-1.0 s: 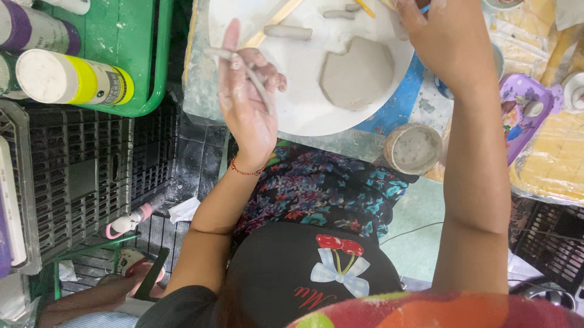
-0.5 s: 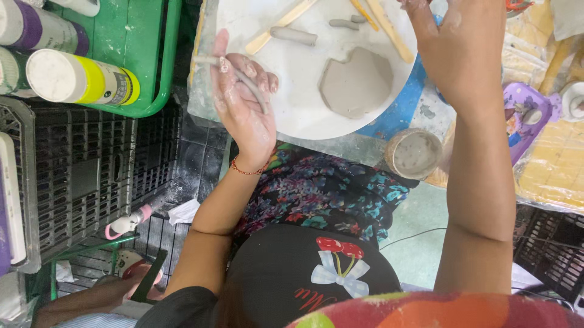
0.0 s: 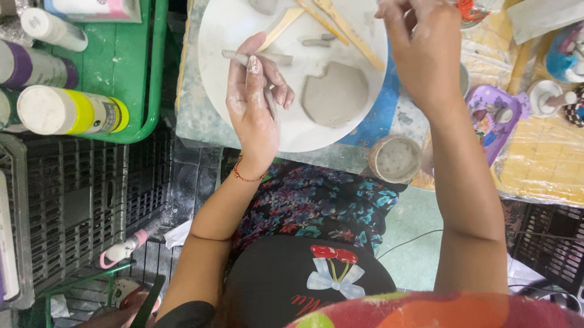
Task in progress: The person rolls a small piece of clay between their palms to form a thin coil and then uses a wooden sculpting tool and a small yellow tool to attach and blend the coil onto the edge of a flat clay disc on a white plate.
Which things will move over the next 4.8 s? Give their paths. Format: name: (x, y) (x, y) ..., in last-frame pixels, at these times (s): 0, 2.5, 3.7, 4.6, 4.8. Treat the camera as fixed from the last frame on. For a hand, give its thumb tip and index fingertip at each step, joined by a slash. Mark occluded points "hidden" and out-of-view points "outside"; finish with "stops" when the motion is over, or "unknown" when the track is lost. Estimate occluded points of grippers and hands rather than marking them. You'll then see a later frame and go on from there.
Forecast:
thin gray clay coil: (259, 73) hidden (414, 209) (370, 183) (372, 181)
left hand: (252, 65)/(260, 39) outside (439, 208)/(455, 197) (388, 174)/(396, 170) (389, 174)/(399, 170)

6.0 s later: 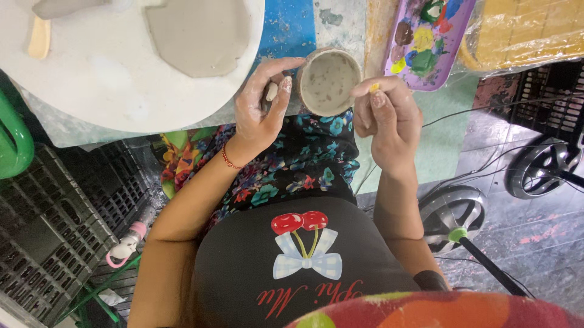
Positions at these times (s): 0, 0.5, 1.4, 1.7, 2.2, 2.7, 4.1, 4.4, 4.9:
thin gray clay coil: (271, 92) (277, 88) (273, 88) (271, 88) (261, 94) (249, 113) (48, 85) stops
small yellow sculpting tool: (375, 93) (404, 23) outside outside outside (300, 85) (177, 59) (159, 46) (162, 53)
left hand: (289, 79)/(294, 62) (292, 80)/(302, 64) (285, 81)/(295, 69) (285, 81)/(294, 69) (284, 83)/(293, 67) (264, 107)/(277, 109) (36, 79)/(106, 77) stops
right hand: (378, 94)/(359, 94) (408, 27)/(406, 25) outside outside outside (284, 77)/(284, 69) (170, 55)/(166, 49) (163, 50)/(154, 43) (168, 59)/(159, 51)

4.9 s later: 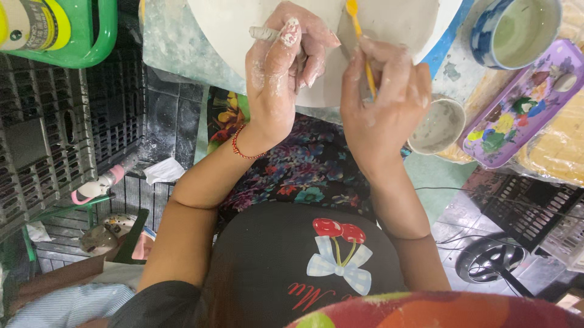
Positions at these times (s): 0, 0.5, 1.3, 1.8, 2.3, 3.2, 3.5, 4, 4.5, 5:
small yellow sculpting tool: (364, 53) (358, 58) (365, 84) (370, 85) (384, 95) (412, 51) (409, 50) (523, 126) (474, 138) (464, 139)
right hand: (361, 59)/(369, 51) (357, 62)/(366, 57) (362, 84)/(370, 80) (367, 90)/(375, 85) (378, 96)/(388, 95) (383, 72)/(402, 66) (383, 67)/(400, 65) (488, 114)/(498, 122) (448, 123)/(467, 125) (456, 126)/(465, 117)

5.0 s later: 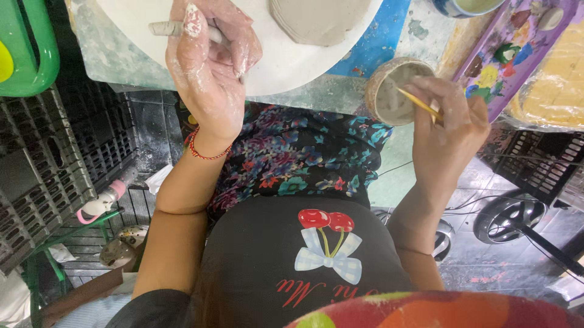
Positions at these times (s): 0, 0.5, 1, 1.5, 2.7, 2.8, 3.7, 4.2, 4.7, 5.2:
thin gray clay coil: (181, 29) (182, 30) (236, 45) (220, 49) (234, 76) (231, 77) (228, 73) (219, 71) stops
small yellow sculpting tool: (424, 106) (436, 91) hidden hidden (373, 83) (360, 90) (382, 99) (361, 103) (374, 102) (474, 63)
small brown cup of clay slip: (401, 91) (401, 92) outside outside hidden hidden hidden hidden hidden hidden
left hand: (185, 22)/(234, 35) (187, 24)/(235, 36) (243, 32)/(281, 45) (230, 35)/(270, 44) (245, 68)/(278, 89) (244, 68)/(275, 87) (231, 68)/(264, 88) (224, 69)/(261, 84) (223, 68)/(258, 83) (224, 70)/(256, 84)
right hand: (415, 93)/(421, 82) (361, 122)/(436, 86) (435, 7)/outside outside (381, 81)/(379, 88) (366, 92)/(375, 95) (386, 100)/(398, 99) (371, 100)/(379, 98) (385, 97)/(388, 101) (487, 75)/(485, 77)

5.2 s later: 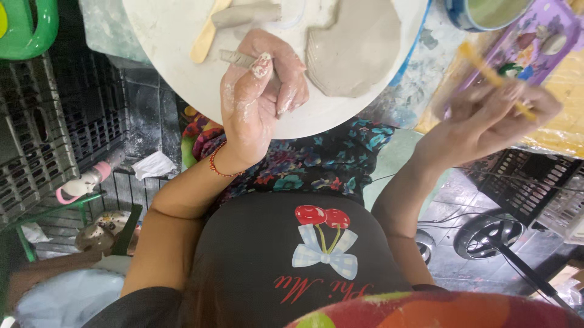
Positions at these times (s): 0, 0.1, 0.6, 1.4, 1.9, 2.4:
small yellow sculpting tool: (497, 80) (522, 62) (527, 60) (406, 104) (420, 93) (419, 95)
right hand: (510, 93)/(506, 95) (533, 68)/(525, 71) (540, 71)/(527, 68) (424, 100)/(423, 99) (443, 87)/(437, 89) (437, 87)/(432, 90)

